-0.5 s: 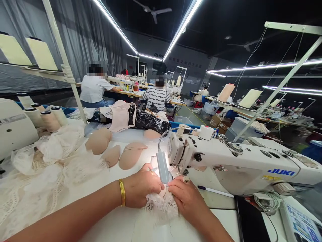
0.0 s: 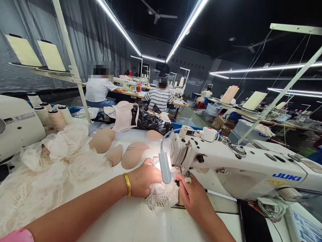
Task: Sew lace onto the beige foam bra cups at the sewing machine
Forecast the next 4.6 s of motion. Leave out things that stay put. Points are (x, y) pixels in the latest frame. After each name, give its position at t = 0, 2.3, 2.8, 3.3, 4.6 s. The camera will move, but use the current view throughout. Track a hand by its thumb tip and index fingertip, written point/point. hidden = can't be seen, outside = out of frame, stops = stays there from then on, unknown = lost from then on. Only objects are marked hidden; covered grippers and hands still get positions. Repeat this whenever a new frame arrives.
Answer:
beige foam bra cup with lace: (164, 190) (166, 187) (167, 186) (168, 186) (162, 181)
right hand: (183, 184)/(174, 180) (175, 186)/(169, 184) (179, 179)/(176, 179) (179, 180)/(176, 179) (172, 195)/(168, 200)

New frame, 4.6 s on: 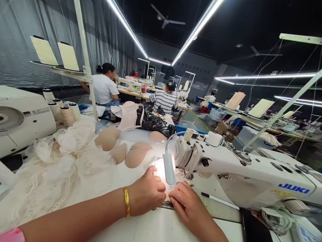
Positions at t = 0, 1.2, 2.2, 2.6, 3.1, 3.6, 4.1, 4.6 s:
beige foam bra cup with lace: (166, 182) (158, 162) stops
cream lace piece: hidden hidden (117, 240) (133, 238) (131, 235) outside (145, 219) (152, 216)
beige foam bra cup: hidden hidden hidden hidden (115, 156) (128, 221) (149, 194) (157, 195)
left hand: (162, 197)/(156, 200) (115, 241)/(120, 209) (130, 198)/(117, 201) (124, 168)/(125, 163) (120, 148)/(118, 151) (138, 189)/(137, 186) (140, 189)/(136, 187) (144, 197)/(145, 201)
right hand: (174, 196)/(170, 202) (170, 199)/(167, 203) (140, 210)/(142, 212) (148, 197)/(152, 207) (151, 192)/(152, 202) (142, 208)/(147, 208) (166, 200)/(158, 202) (175, 199)/(170, 209)

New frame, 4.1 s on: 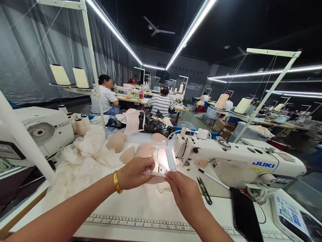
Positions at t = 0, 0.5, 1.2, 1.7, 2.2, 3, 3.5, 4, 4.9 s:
cream lace piece: (157, 192) (161, 197) (169, 197) (170, 198) (169, 182) (165, 176) (165, 195) (155, 217) (159, 210)
beige foam bra cup: (158, 176) (163, 182) (170, 181) (170, 182) (170, 177) (168, 171) (165, 188) (158, 220) (162, 212)
left hand: (151, 174)/(148, 173) (153, 185)/(154, 187) (166, 184)/(167, 187) (166, 184)/(169, 188) (166, 179)/(166, 182) (166, 173)/(165, 175) (158, 194)/(165, 189) (150, 190)/(154, 190) (157, 189)/(163, 193)
right hand: (170, 178)/(164, 180) (177, 183)/(175, 190) (182, 191)/(172, 190) (182, 191)/(172, 190) (179, 182)/(171, 181) (179, 179)/(174, 179) (166, 179)/(166, 171) (168, 222)/(168, 196) (171, 212)/(174, 190)

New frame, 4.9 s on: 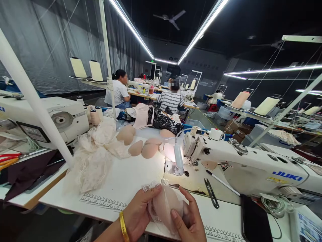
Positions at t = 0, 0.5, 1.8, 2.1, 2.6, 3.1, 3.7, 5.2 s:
cream lace piece: (164, 204) (173, 194) (177, 192) (179, 186) (176, 183) (177, 178) (180, 176) (176, 174)
beige foam bra cup: (167, 206) (176, 196) (178, 179) (178, 177) (177, 173) (177, 173) (179, 173) (177, 176)
left hand: (164, 184)/(168, 188) (178, 212)/(183, 203) (169, 185)/(166, 186) (166, 178)/(166, 179) (163, 174)/(165, 175) (163, 168)/(165, 173) (171, 171)/(171, 175) (165, 172)/(168, 176)
right hand: (176, 207)/(179, 187) (179, 197)/(179, 179) (188, 177)/(178, 176) (187, 177)/(177, 176) (184, 182)/(178, 187) (188, 178)/(180, 179) (191, 173)/(185, 170) (188, 176)/(178, 171)

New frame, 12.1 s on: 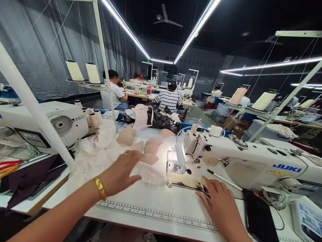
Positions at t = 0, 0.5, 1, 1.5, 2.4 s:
cream lace piece: (150, 174) (155, 194) (157, 203) (160, 200) (164, 204)
black thread snips: (204, 190) (214, 194) stops
left hand: (136, 171)/(143, 157) (163, 183)/(158, 187) (162, 175)/(155, 182) (166, 186)/(164, 176) (163, 184)/(155, 187)
right hand: (200, 190)/(201, 180) (167, 188)/(163, 176) (173, 184)/(173, 193) (165, 190)/(165, 194) (173, 175)/(173, 184)

